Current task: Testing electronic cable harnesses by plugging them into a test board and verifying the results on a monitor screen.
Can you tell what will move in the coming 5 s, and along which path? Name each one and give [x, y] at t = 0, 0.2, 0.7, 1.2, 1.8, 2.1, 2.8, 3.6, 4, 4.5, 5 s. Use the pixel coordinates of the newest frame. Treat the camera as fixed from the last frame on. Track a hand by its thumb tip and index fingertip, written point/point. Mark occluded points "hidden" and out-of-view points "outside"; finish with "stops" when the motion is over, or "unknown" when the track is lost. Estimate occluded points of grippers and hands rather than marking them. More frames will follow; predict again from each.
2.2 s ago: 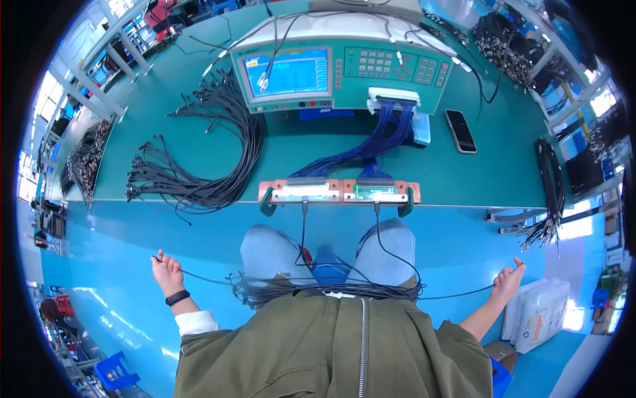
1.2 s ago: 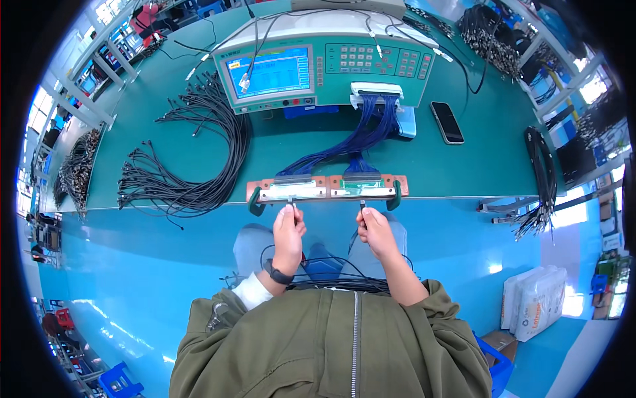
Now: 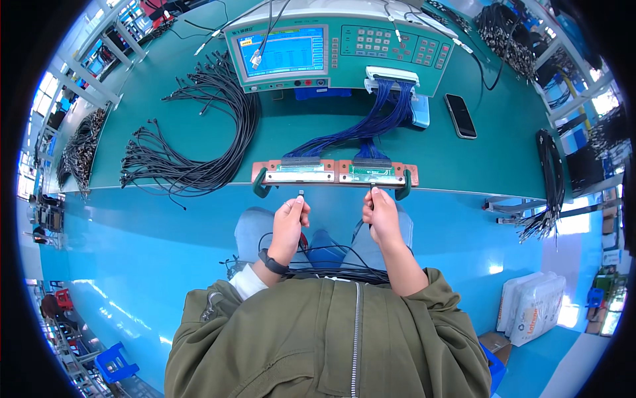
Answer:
black cable: [326, 247] [327, 246] [329, 249] [315, 272] hidden hidden hidden hidden hidden hidden hidden
black cable: [328, 265] [327, 263] [317, 270] [313, 274] [313, 274] [313, 274] [313, 274] [332, 271] [327, 245] [335, 240] [330, 237]
black cable: hidden hidden hidden hidden [178, 224] [322, 231] [319, 270] [328, 275] [332, 271] [336, 265] [334, 265]
left hand: [299, 200]/[307, 211] [299, 194]/[307, 206] [301, 183]/[308, 194] [189, 270]/[186, 274] [224, 196]/[226, 216] [278, 241]/[288, 255] [156, 255]/[160, 253] [295, 181]/[304, 191] [309, 200]/[320, 210] [295, 192]/[306, 203] [294, 186]/[305, 194]
right hand: [375, 189]/[367, 198] [376, 187]/[368, 196] [387, 195]/[381, 205] [473, 260]/[470, 258] [409, 224]/[373, 217] [418, 194]/[384, 198] [501, 249]/[498, 244] [374, 200]/[364, 207] [376, 192]/[369, 201] [374, 188]/[365, 197] [375, 189]/[365, 202]

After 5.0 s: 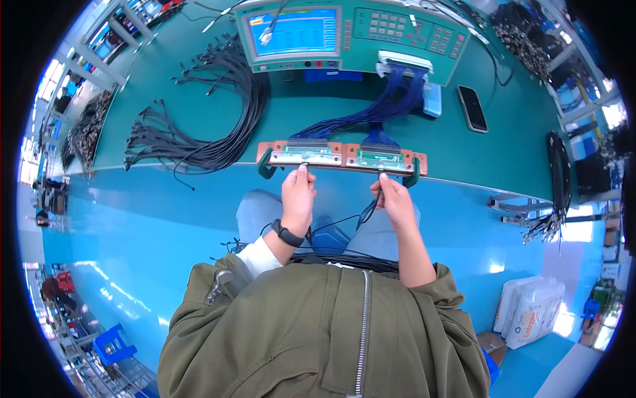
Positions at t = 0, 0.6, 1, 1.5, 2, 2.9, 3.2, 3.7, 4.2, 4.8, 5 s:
black cable: [336, 222] [327, 259] hidden hidden hidden hidden hidden hidden hidden hidden hidden
black cable: [338, 251] [330, 225] [330, 225] [330, 225] [330, 225] [335, 224] [337, 226] [339, 227] [346, 224] [339, 221] [339, 222]
black cable: hidden hidden [223, 155] [326, 217] [302, 237] [331, 255] [332, 253] [333, 251] [341, 252] [335, 251] [335, 251]
left hand: [302, 168]/[312, 176] [176, 208]/[186, 219] [185, 156]/[192, 168] [301, 242]/[303, 254] [170, 185]/[173, 181] [287, 173]/[296, 179] [304, 165]/[313, 173] [311, 163]/[318, 171] [321, 185]/[326, 192] [305, 174]/[311, 180] [304, 172]/[310, 180]
right hand: [385, 176]/[374, 189] [489, 265]/[488, 260] [471, 247]/[468, 239] [405, 146]/[341, 141] [552, 271]/[558, 254] [385, 173]/[373, 180] [385, 180]/[374, 188] [385, 179]/[375, 189] unknown

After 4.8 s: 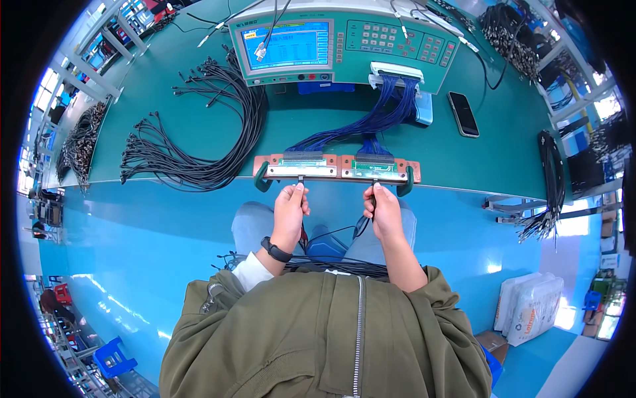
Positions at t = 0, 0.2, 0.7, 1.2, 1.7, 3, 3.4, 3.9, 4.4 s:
black cable: [335, 231] [335, 232] [330, 230] [334, 263] hidden hidden hidden hidden hidden
black cable: [333, 260] [333, 260] [336, 263] [322, 260] [322, 260] [322, 260] [322, 260] [324, 259] [320, 252]
black cable: hidden hidden hidden hidden [212, 162] [332, 275] [331, 279] [328, 273] [336, 269]
left hand: [300, 186]/[306, 192] [299, 184]/[305, 191] [301, 187]/[304, 195] [173, 237]/[170, 235] [217, 155]/[217, 158] [160, 230]/[164, 227] [168, 214]/[174, 204] [286, 180]/[292, 183] [298, 193]/[306, 205]
right hand: [378, 185]/[368, 194] [377, 186]/[366, 195] [409, 205]/[403, 207] [486, 291]/[487, 287] [427, 229]/[410, 224] [513, 264]/[510, 258] [500, 229]/[496, 222] [378, 182]/[367, 189] [375, 189]/[367, 198]

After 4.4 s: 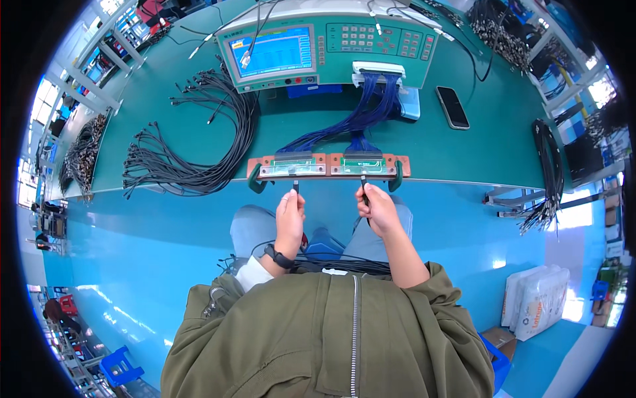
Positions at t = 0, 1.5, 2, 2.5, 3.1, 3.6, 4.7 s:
black cable: [318, 254] [326, 256] [335, 262] [328, 268] hidden hidden hidden
black cable: [328, 265] [329, 262] [327, 268] [309, 260] stops
black cable: hidden hidden hidden hidden [205, 183] [210, 181] [261, 230]
left hand: [291, 195]/[300, 205] [294, 187]/[302, 200] [291, 183]/[299, 193] [184, 278]/[186, 275] [201, 175]/[209, 193] [205, 173]/[210, 182] [183, 213]/[195, 214]

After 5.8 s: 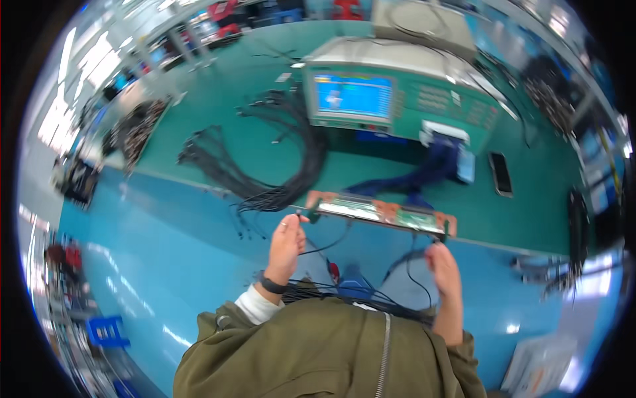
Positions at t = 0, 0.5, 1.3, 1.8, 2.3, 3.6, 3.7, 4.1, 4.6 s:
black cable: [348, 289] [362, 287] [372, 291] [371, 289] [368, 290] [364, 297] hidden hidden hidden
black cable: [348, 300] [367, 296] [374, 301] [372, 299] [368, 300] [366, 290] stops
black cable: hidden hidden hidden hidden hidden hidden hidden [284, 193] [380, 276]
left hand: [293, 217]/[304, 223] [333, 220]/[339, 231] [353, 231]/[357, 242] [354, 225]/[358, 233] [353, 221]/[359, 229] [256, 211]/[270, 228] [264, 198]/[280, 213] [273, 186]/[285, 196] [364, 270]/[369, 274]
right hand: [435, 254]/[430, 256] [418, 235]/[407, 244] [419, 239]/[410, 250] [420, 238]/[412, 248] [422, 232]/[414, 240] [509, 315]/[509, 312] [510, 317]/[512, 313] [491, 301]/[492, 298] [438, 279]/[386, 263]

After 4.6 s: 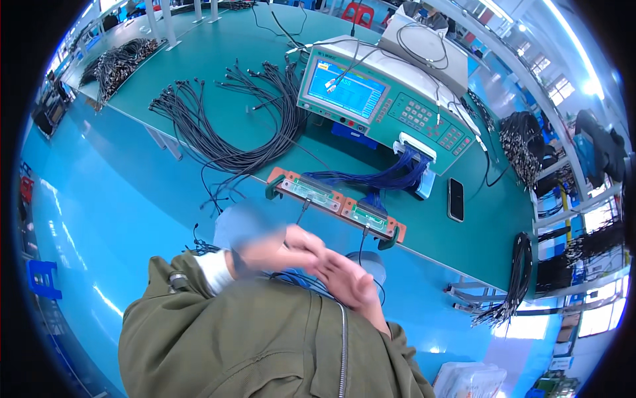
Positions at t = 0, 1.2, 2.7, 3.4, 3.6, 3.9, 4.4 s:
black cable: [323, 259] [306, 291] [300, 291] [305, 290] [305, 290] [311, 295] [306, 287]
left hand: [309, 249]/[312, 254] [171, 176]/[177, 171] [302, 216]/[303, 228] [304, 209]/[307, 223] [305, 208]/[307, 222] [297, 208]/[301, 216] [171, 219]/[177, 221]
right hand: [379, 271]/[329, 249] [471, 311]/[472, 304] [367, 235]/[358, 241] [369, 229]/[357, 237] [368, 232]/[355, 236] [379, 263]/[375, 258] [438, 328]/[439, 327]

